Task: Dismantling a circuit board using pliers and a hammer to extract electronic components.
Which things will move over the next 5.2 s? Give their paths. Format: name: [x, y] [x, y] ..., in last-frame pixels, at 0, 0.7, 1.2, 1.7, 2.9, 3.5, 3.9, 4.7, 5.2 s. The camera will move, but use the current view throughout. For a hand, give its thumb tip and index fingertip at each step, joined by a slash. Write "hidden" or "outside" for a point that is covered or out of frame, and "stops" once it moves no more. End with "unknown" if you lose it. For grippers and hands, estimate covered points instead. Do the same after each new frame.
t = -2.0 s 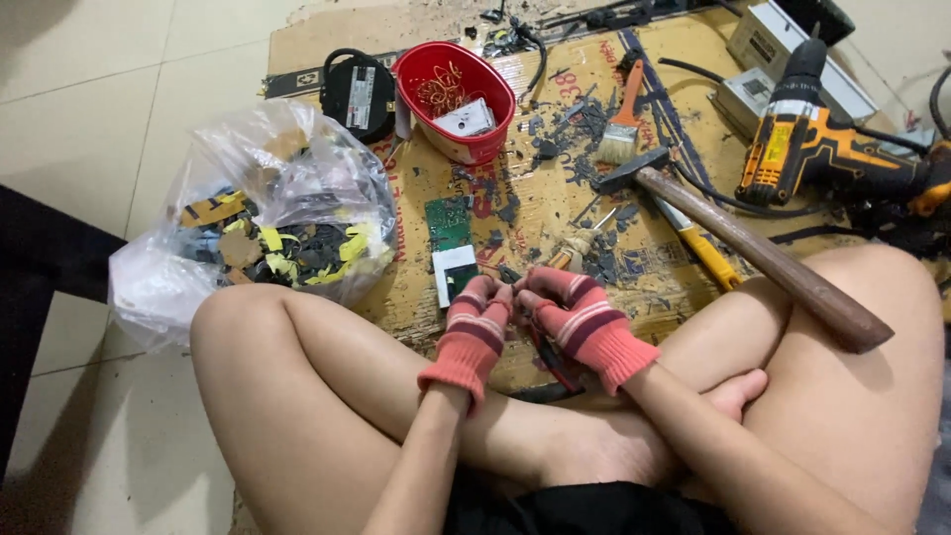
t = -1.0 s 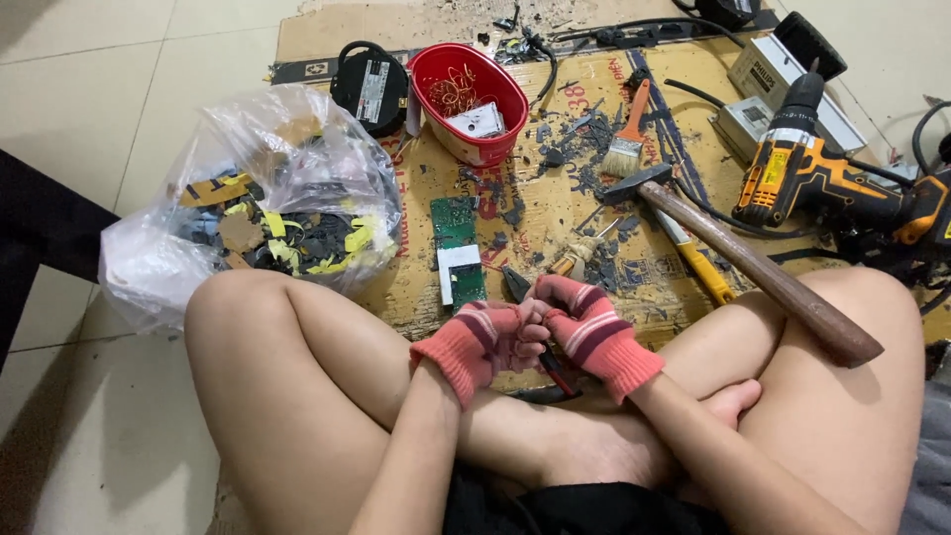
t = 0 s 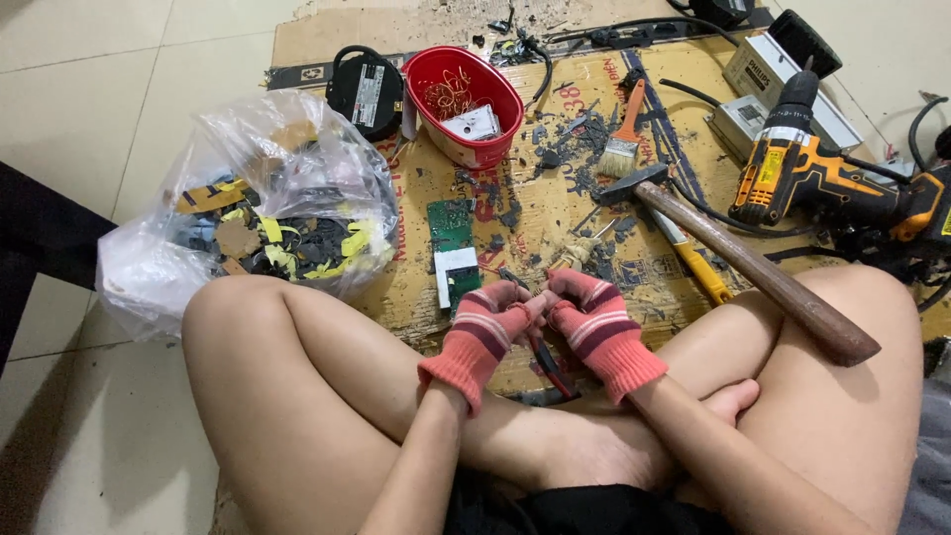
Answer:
red and black pliers: [538, 345] [538, 345] [538, 345] [538, 345] [536, 327] [552, 303] [548, 308] [589, 283] [598, 300]
small copper coil component: [535, 302] [534, 302] [536, 310] [537, 314] [487, 280] [479, 279] [485, 285] [492, 275] [503, 290]
left hand: [544, 300]/[536, 306] [543, 313]/[532, 294] [545, 322]/[531, 312] [540, 323]/[534, 312] [484, 289]/[486, 276] [470, 280]/[477, 280] [486, 288]/[488, 281] [493, 274]/[506, 287] [500, 286]/[499, 284]
right hand: [547, 303]/[542, 300] [554, 307]/[538, 301] [541, 303]/[542, 310] [545, 310]/[548, 323] [529, 359]/[560, 316] [549, 319]/[528, 314] [540, 342]/[523, 307] [579, 288]/[551, 254] [598, 289]/[558, 273]

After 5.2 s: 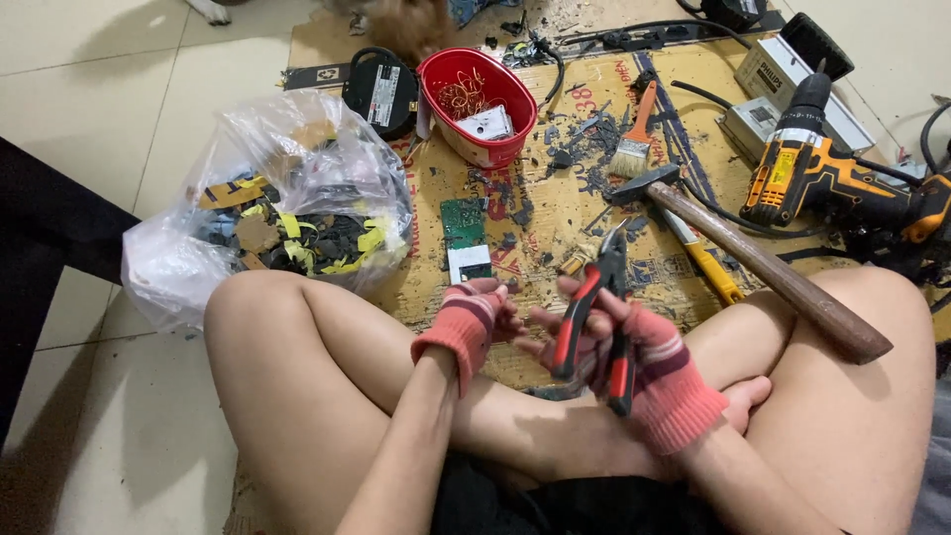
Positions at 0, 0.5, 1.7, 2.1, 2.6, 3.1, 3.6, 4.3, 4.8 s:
red and black pliers: [605, 297] [640, 278] [609, 280] [598, 277] [585, 290] [594, 280] [582, 286] [600, 298] [604, 266]
small copper coil component: [508, 288] [508, 257] [486, 267] [488, 268] hidden hidden hidden hidden hidden
left hand: [505, 285]/[504, 282] [508, 259]/[517, 264] [481, 286]/[488, 281] [484, 277]/[491, 284] [492, 262]/[508, 271] [484, 271]/[494, 275] [486, 273]/[502, 285] [512, 301]/[504, 302] [534, 230]/[523, 237]
right hand: [604, 286]/[564, 271] [625, 264]/[607, 254] [592, 283]/[560, 277] [618, 287]/[580, 261] [601, 284]/[568, 265] [603, 298]/[577, 249] [595, 306]/[566, 263] [610, 309]/[591, 274] [588, 280]/[594, 279]

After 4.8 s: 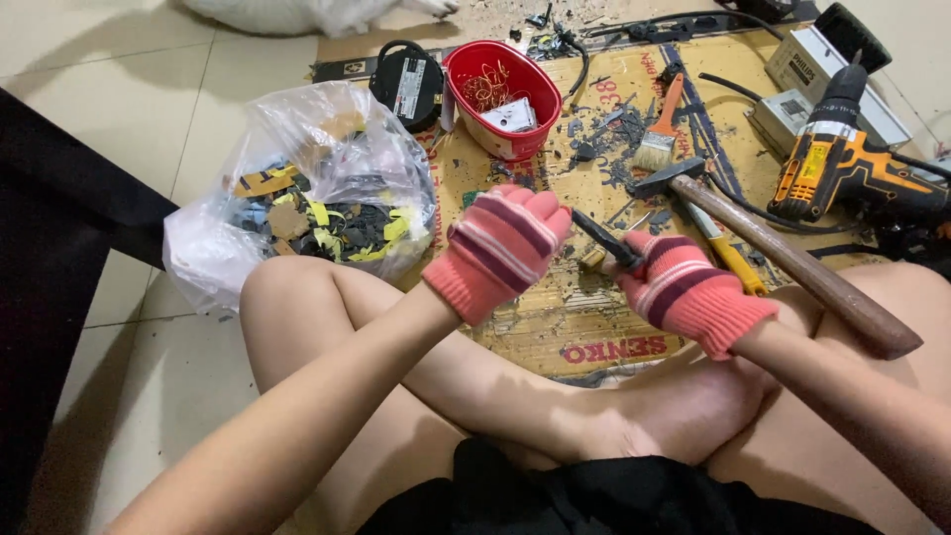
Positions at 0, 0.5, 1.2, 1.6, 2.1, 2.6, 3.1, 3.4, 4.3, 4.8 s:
red and black pliers: [632, 260] [600, 238] [627, 248] [626, 260] [606, 262] [619, 266] [618, 272] [617, 279] [618, 265] [668, 231]
small copper coil component: hidden hidden [555, 215] [559, 226] [544, 211] [554, 216] [554, 213] [552, 209] [546, 196] [578, 228]
left hand: [562, 222]/[552, 228] [541, 194]/[527, 210] [551, 208]/[563, 228] [549, 221]/[564, 238] [542, 218]/[558, 241] [558, 231]/[553, 230] [552, 242]/[557, 230] [543, 228]/[556, 223] [548, 196]/[559, 206] [557, 228]/[568, 236]
right hand: [615, 274]/[621, 273] [579, 270]/[576, 270] [601, 258]/[604, 250] [607, 271]/[606, 255] [582, 274]/[577, 277] [595, 289]/[601, 295] [608, 302]/[621, 318] [614, 315]/[609, 318] [604, 287]/[596, 284] [650, 231]/[662, 212]

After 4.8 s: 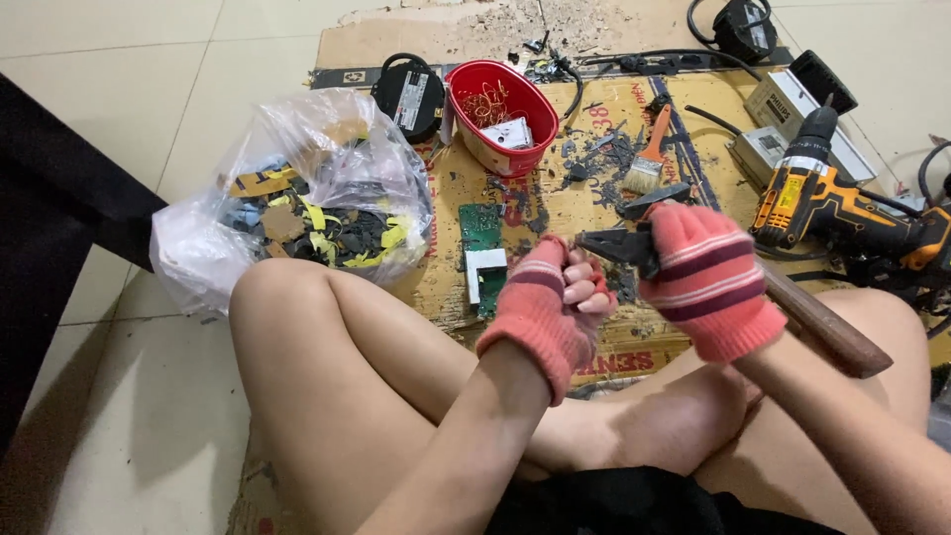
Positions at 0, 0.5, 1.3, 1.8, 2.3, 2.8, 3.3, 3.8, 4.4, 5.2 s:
red and black pliers: [654, 250] [654, 253] [636, 270] [655, 252] [619, 276] [613, 274] [610, 270] [603, 277] [603, 280] [613, 342]
small copper coil component: [574, 241] [558, 175] [592, 208] [585, 214] [565, 216] [566, 219] [551, 218] [554, 217] [551, 200] hidden
left hand: [554, 239]/[565, 247] [578, 203]/[573, 185] [622, 252]/[622, 235] [593, 246]/[590, 234] [570, 236]/[569, 231] [570, 230]/[573, 232] [555, 230]/[552, 224] [578, 233]/[564, 222] [575, 217]/[560, 209] [570, 275]/[550, 298]
right hand: [638, 249]/[649, 232] [630, 273]/[640, 296] [611, 287]/[612, 280] [643, 269]/[659, 261] [613, 301]/[611, 291] [592, 292]/[603, 293] [593, 287]/[592, 280] [584, 290]/[587, 287] [579, 300]/[584, 309] [615, 361]/[604, 353]

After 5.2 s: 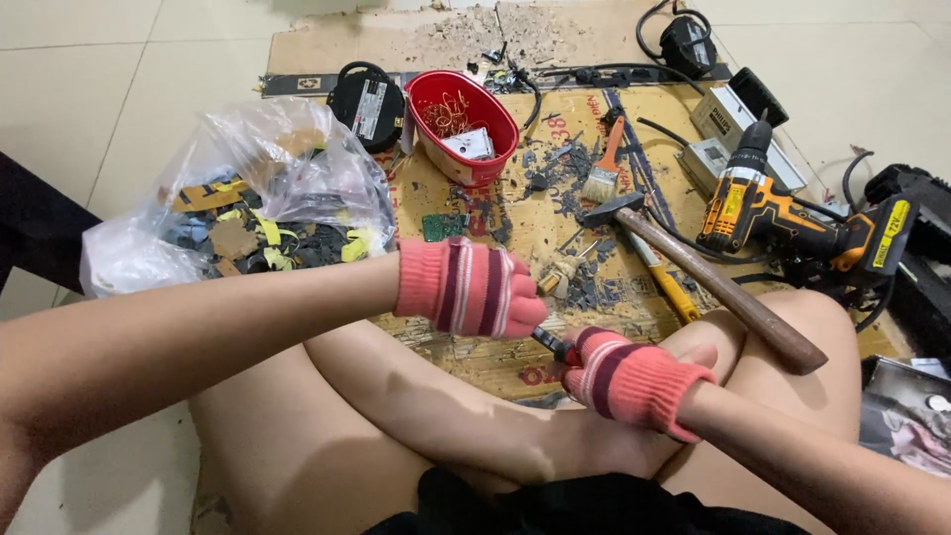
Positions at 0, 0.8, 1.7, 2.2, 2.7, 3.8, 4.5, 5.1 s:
red and black pliers: [569, 354] [573, 291] [554, 292] [587, 322] [556, 302] [575, 287] [593, 292] [562, 300]
small copper coil component: hidden hidden [571, 201] [500, 259] [481, 239] [503, 274] [504, 254] [505, 234]
left hand: [524, 290]/[506, 313] [559, 219]/[560, 234] [572, 216]/[560, 220] [508, 258]/[493, 271] [472, 237]/[488, 242] [491, 249]/[497, 253] [521, 271]/[495, 188] [508, 254]/[508, 242]
right hand: [571, 373]/[561, 364] [551, 313]/[562, 329] [529, 290]/[531, 308] [565, 354]/[553, 336] [541, 320]/[529, 295] [555, 290]/[563, 277] [563, 306]/[564, 323] [546, 322]/[542, 298]

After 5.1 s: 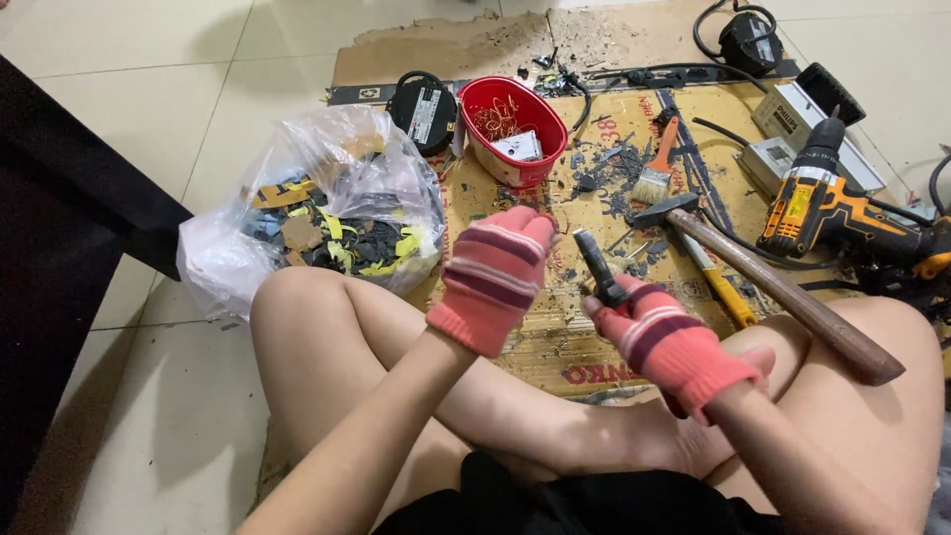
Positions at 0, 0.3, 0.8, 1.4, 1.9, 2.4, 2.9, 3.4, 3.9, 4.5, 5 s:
red and black pliers: [611, 294] [597, 293] [603, 285] [639, 279] [598, 280] [590, 276] [575, 281] [621, 282] [616, 269] [647, 254] [633, 261]
small copper coil component: [556, 227] [564, 226] [577, 225] [591, 223] [559, 247] [546, 220] [538, 211] [564, 249] [531, 260] [581, 193] [553, 199]
left hand: [558, 247]/[558, 235] [562, 247]/[561, 236] [565, 245]/[564, 237] [581, 230]/[594, 233] [554, 231]/[572, 234] [554, 233]/[547, 237] [541, 239]/[556, 249] [557, 256]/[570, 253] [523, 266]/[527, 270] [597, 224]/[579, 206] [561, 245]/[574, 218]
right hand: [595, 316]/[590, 293] [573, 305]/[582, 306] [587, 294]/[602, 298] [622, 284]/[647, 288] [594, 265]/[588, 257] [572, 277]/[582, 286] [555, 285]/[577, 294] [604, 289]/[617, 270] [601, 276]/[606, 276] [630, 255]/[647, 253] [625, 277]/[636, 264]

